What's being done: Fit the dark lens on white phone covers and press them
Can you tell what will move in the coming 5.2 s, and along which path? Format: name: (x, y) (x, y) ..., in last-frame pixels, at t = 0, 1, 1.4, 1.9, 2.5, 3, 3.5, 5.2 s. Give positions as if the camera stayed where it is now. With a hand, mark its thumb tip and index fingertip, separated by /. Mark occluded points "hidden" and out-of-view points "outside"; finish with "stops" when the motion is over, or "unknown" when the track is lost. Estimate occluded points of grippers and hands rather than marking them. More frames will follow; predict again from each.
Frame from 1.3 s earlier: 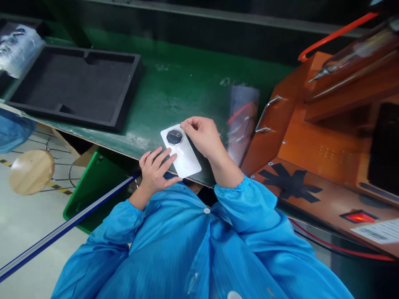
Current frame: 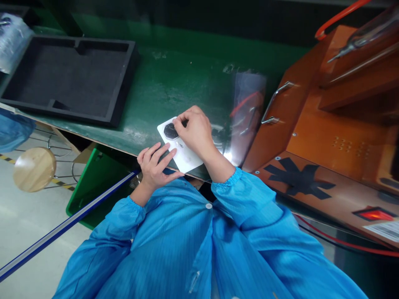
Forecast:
white phone cover with dark round lens: (180, 145) (179, 145) (179, 145) (184, 164) outside outside outside outside
left hand: (184, 174)/(175, 150) (184, 173)/(175, 151) (180, 175)/(173, 150) (137, 143)/(140, 117) (156, 136)/(162, 133) (158, 137)/(161, 133) (157, 136)/(161, 134) (268, 131)/(269, 84)
right hand: (175, 120)/(176, 125) (177, 120)/(174, 121) (179, 122)/(174, 120) (186, 182)/(182, 174) outside outside outside outside

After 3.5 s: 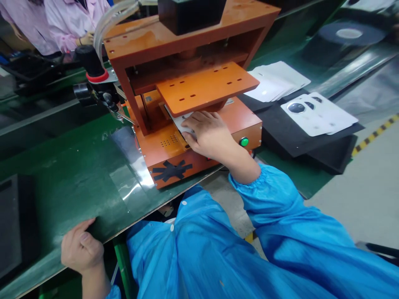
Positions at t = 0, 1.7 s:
white phone cover with dark round lens: (183, 121) (190, 131)
left hand: (83, 233)/(94, 222) (136, 173)/(116, 155)
right hand: (184, 131)/(183, 128) (275, 139)/(256, 134)

